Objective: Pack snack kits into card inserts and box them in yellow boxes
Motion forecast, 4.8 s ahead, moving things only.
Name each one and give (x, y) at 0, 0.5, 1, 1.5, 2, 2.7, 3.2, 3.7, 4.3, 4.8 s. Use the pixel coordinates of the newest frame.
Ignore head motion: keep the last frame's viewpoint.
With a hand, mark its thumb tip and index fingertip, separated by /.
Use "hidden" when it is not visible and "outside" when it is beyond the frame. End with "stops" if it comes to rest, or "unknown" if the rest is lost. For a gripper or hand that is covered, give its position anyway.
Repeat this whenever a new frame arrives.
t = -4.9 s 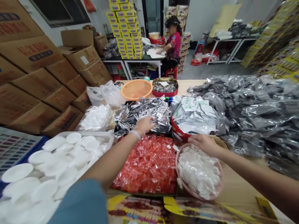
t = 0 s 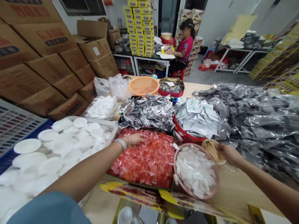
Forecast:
silver foil packet: hidden hidden (155, 115) (157, 117) (158, 118) (152, 134) outside (252, 217) (280, 219) (280, 219)
white sachet with green print: hidden hidden hidden hidden hidden (208, 105) outside outside outside outside
small red packet: hidden hidden hidden hidden hidden hidden hidden (259, 207) (264, 213) (264, 213)
left hand: (148, 142)/(148, 140) (151, 121)/(152, 119) (156, 112)/(154, 114) (161, 114)/(158, 115) (160, 116)/(156, 116) (156, 131)/(152, 131) outside outside (157, 153)/(153, 149) (148, 142)/(149, 143)

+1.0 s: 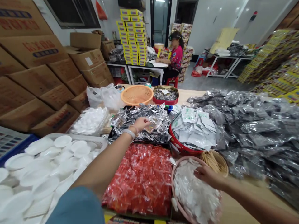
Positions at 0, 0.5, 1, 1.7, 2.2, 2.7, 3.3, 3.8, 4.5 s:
silver foil packet: (150, 125) (152, 128) (154, 128) (147, 148) outside outside outside stops
white sachet with green print: hidden hidden hidden (205, 115) hidden outside outside stops
left hand: (151, 124)/(149, 126) (155, 128)/(152, 129) (154, 130)/(150, 129) (149, 151)/(144, 151) outside outside (152, 174)/(148, 168) (143, 158)/(144, 159) (142, 157)/(140, 165)
right hand: (196, 175)/(195, 177) (182, 144)/(180, 142) (161, 124)/(163, 127) (215, 117)/(211, 115) unknown

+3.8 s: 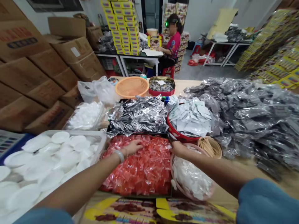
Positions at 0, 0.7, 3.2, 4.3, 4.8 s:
left hand: (142, 147)/(144, 148) (141, 146)/(140, 153) outside unknown
right hand: (172, 149)/(173, 149) (197, 168)/(197, 164) outside unknown

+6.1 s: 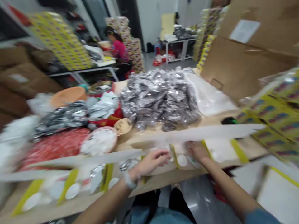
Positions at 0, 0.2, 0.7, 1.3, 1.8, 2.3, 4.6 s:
silver foil packet: (164, 152) (196, 147) stops
white sachet with green print: (192, 159) (199, 160) stops
left hand: (167, 156)/(170, 153) (55, 148)/(61, 145) (74, 149)/(83, 140) (75, 138)/(74, 138) (69, 136)/(66, 138) (71, 114)/(72, 118) unknown
right hand: (190, 149)/(189, 146) (185, 143)/(185, 142) (102, 144)/(104, 140) (102, 140)/(103, 142) (97, 140)/(98, 143) (92, 119)/(97, 123) (99, 95)/(102, 92)

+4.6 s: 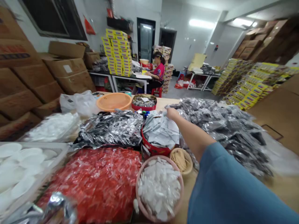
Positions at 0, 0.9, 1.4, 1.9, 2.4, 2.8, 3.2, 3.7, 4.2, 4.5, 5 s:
silver foil packet: hidden outside (291, 215) stops
white sachet with green print: (164, 114) outside outside stops
bunch of clear-wrapped grey packets: hidden hidden hidden hidden hidden (238, 122) (242, 116) (249, 102) (272, 106) outside outside
clear-wrapped grey packet: hidden hidden hidden hidden hidden (244, 131) (258, 131) (286, 131) (273, 128) outside outside
right hand: (164, 115)/(166, 113) outside outside outside outside/(284, 147) (250, 141)/(244, 130) unknown

